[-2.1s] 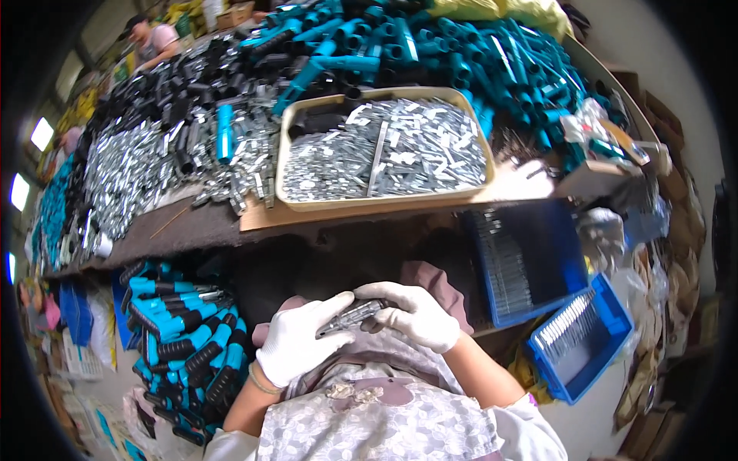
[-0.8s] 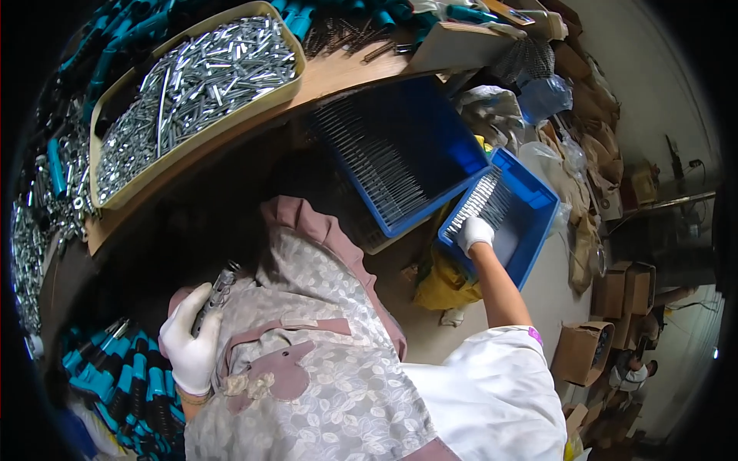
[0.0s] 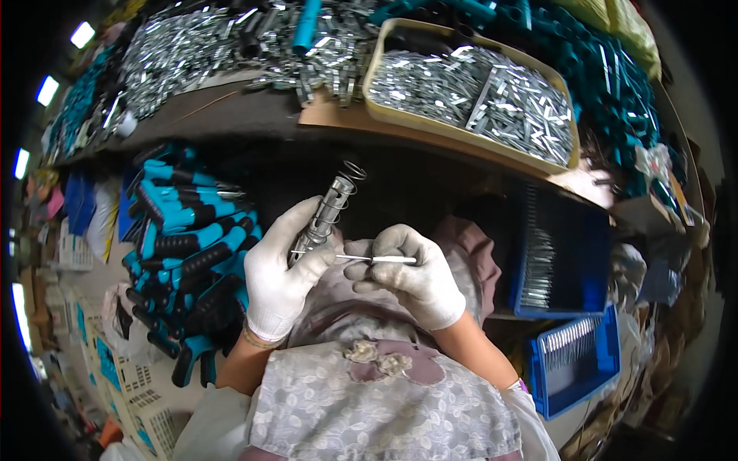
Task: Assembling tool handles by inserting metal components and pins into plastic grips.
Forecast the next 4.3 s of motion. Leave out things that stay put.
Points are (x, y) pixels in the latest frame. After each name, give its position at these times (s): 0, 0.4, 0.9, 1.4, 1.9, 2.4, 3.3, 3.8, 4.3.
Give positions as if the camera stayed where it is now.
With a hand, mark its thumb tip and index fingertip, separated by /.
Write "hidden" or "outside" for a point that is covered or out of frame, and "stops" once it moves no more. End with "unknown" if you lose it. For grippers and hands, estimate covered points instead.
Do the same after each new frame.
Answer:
metal tube mechanism with spring: (325, 219) (325, 209) (331, 222) (363, 261) (361, 267) (327, 231) (297, 217) (324, 232) (347, 281)
thin metal rod: (378, 259) (374, 260) (410, 225) (431, 240) (404, 251) hidden hidden hidden hidden
teal slotted plastic tube: (307, 24) (307, 24) (307, 24) (307, 24) (307, 24) (307, 24) (313, 45) (407, 225) (392, 276)
left hand: (337, 249)/(321, 205) (323, 238)/(320, 204) (332, 252)/(323, 213) (360, 280)/(360, 246) (355, 286)/(357, 254) (327, 247)/(317, 218) (301, 238)/(288, 211) (322, 250)/(314, 221) (372, 299)/(374, 257)
right hand: (379, 268)/(376, 249) (377, 275)/(371, 253) (440, 233)/(435, 228) (430, 252)/(426, 241) (385, 274)/(401, 236) (366, 252)/(362, 211) (327, 27)/(311, 27) (420, 237)/(419, 204) (404, 287)/(397, 257)

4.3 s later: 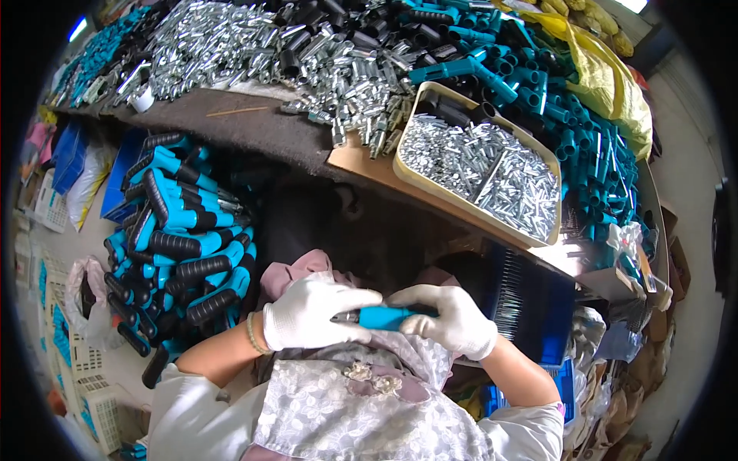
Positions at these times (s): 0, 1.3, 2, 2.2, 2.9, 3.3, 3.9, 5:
teal slotted plastic tube: (389, 318) (394, 291) (372, 301) (382, 300) (380, 274) (371, 279) (364, 286) (379, 275)
left hand: (367, 336)/(375, 300) (382, 316)/(389, 276) (377, 317)/(378, 291) (377, 317)/(380, 288) (362, 294)/(370, 260) (355, 299)/(364, 265) (358, 298)/(371, 232) (355, 298)/(360, 258)
right hand: (399, 330)/(393, 302) (468, 163)/(467, 160) (391, 304)/(396, 288) (391, 317)/(396, 296) (421, 147)/(423, 143) (434, 157)/(437, 158) (366, 267)/(370, 257) (409, 147)/(416, 142)

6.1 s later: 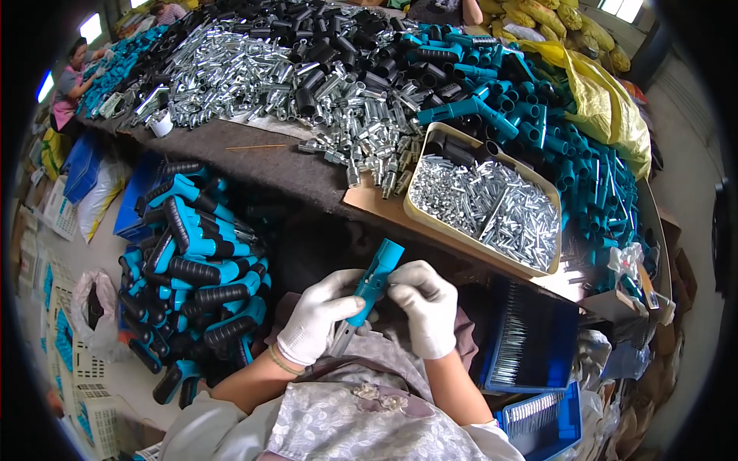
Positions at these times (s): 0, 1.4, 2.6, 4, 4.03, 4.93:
metal tube mechanism with spring: (343, 338) (303, 310) hidden hidden hidden hidden
teal slotted plastic tube: (374, 281) (303, 246) (419, 338) (400, 313) (402, 312) (393, 269)
black plastic sleeve: hidden (340, 168) (414, 339) (395, 316) (397, 315) (389, 272)
dark coil spring: hidden hidden hidden (557, 208) (560, 206) (419, 249)
left hand: (360, 299)/(367, 279) (297, 260)/(314, 247) (418, 363)/(412, 324) (402, 339)/(393, 303) (402, 338)/(393, 303) (404, 299)/(387, 260)
right hand: (391, 289)/(389, 283) (361, 165)/(364, 155) (557, 236)/(565, 239) (555, 209)/(562, 207) (559, 209)/(565, 207) (496, 85)/(500, 81)

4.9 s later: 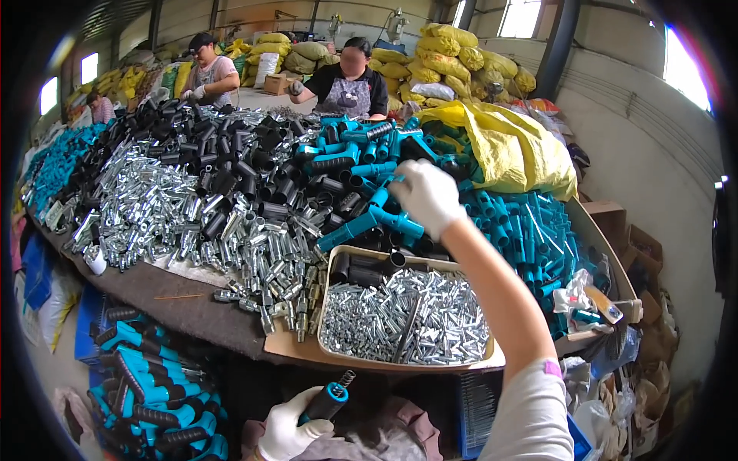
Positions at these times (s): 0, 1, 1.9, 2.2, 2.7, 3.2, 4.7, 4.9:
teal slotted plastic tube: (326, 402) (327, 425) (326, 438) (329, 451) outside (322, 460) outside (302, 454)
black plastic sleeve: (323, 406) (324, 428) (326, 438) (333, 450) outside (338, 459) outside (321, 451)
dark coil spring: (346, 379) (348, 401) (359, 417) (368, 437) hidden hidden hidden hidden
teal pistol-grip handle: hidden (427, 204) (412, 428) (416, 439) (405, 445) (395, 455) (381, 458) (383, 447)
left hand: (339, 430)/(321, 391) (336, 452)/(325, 413) (336, 460)/(323, 421) outside/(328, 433) outside/(336, 460) outside/(331, 442) outside outside/(302, 446)
right hand: (394, 187)/(399, 179) (413, 206)/(421, 211) (424, 422)/(403, 400) (420, 439)/(397, 421) outside outside/(365, 447) (385, 449)/(365, 446) outside/(369, 450)

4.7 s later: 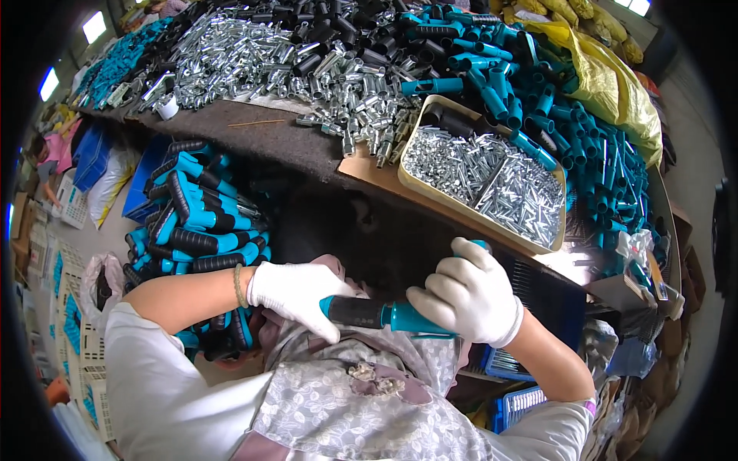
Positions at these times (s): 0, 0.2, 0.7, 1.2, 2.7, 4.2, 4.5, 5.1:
metal tube mechanism with spring: hidden hidden hidden hidden hidden (414, 208) (387, 239) (374, 257)
teal slotted plastic tube: (337, 308) (340, 295) (332, 294) (336, 284) (328, 310) (411, 251) (397, 273) (391, 286)
black plastic sleeve: (355, 312) (361, 296) (354, 299) (361, 288) (348, 315) (408, 291) (401, 304) (403, 309)
teal pistol-grip handle: (424, 317) (429, 305) (420, 326) (429, 310) (423, 324) (405, 326) (409, 337) (419, 345)
silver metal nozzle fitting: hidden hidden hidden hidden hidden (348, 139) (338, 137) (357, 220)
left hand: (336, 340)/(341, 315) (340, 307)/(342, 285) (323, 303)/(337, 283) (326, 279)/(342, 265) (328, 301)/(339, 289) (363, 153)/(352, 128) (343, 149)/(340, 133) (364, 239)/(371, 216)
right hand: (431, 308)/(414, 293) (419, 328)/(413, 307) (414, 324)/(390, 294) (416, 338)/(395, 285) (468, 280)/(448, 248) (405, 267)/(394, 242) (390, 273)/(380, 243) (379, 283)/(371, 265)

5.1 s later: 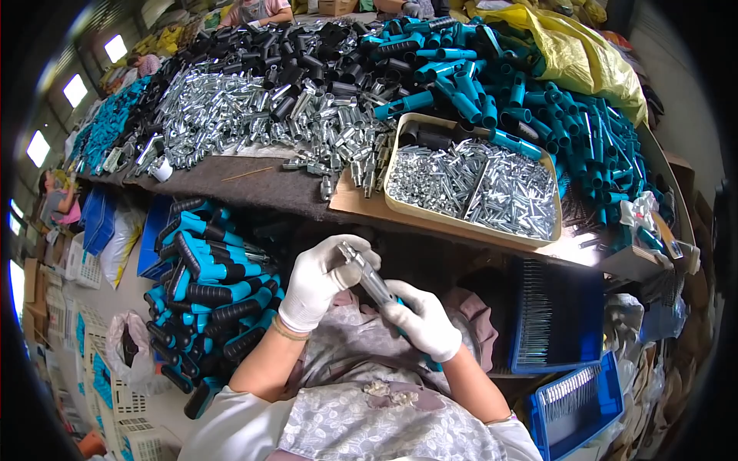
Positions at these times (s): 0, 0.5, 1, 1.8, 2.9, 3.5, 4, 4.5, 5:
metal tube mechanism with spring: (375, 285) (379, 298) (379, 311) (376, 309) hidden (401, 297) (393, 278) (388, 272) (403, 282)
teal slotted plastic tube: (395, 309) (403, 311) hidden hidden hidden hidden (402, 315) (409, 298) (423, 308)
black plastic sleeve: (411, 328) (409, 327) (407, 325) (401, 317) hidden hidden (410, 341) hidden hidden
teal pistol-grip handle: (432, 360) (465, 331) (481, 328) (487, 329) (446, 316) (415, 362) (416, 364) (464, 332) (490, 336)
silver metal nozzle fitting: (351, 255) (353, 278) (348, 299) (343, 294) hidden hidden hidden (276, 178) (276, 178)
silver metal nozzle fitting: (293, 166) (293, 166) (293, 166) (293, 166) (293, 166) (290, 164) (272, 148) (371, 239) (365, 266)
left hand: (358, 271)/(364, 247) (363, 287)/(364, 278) (362, 311)/(355, 292) (356, 298)/(353, 293) (375, 245)/(395, 273) (292, 167)/(289, 160) (280, 139)/(276, 137) (377, 245)/(374, 235) (367, 268)/(362, 250)
right hand: (383, 309)/(374, 292) (383, 317)/(384, 293) (381, 332)/(387, 313) (378, 326)/(387, 324) (372, 310)/(378, 309) (367, 317)/(361, 303) (393, 301)/(382, 291) (384, 296)/(392, 272) (395, 306)/(411, 274)

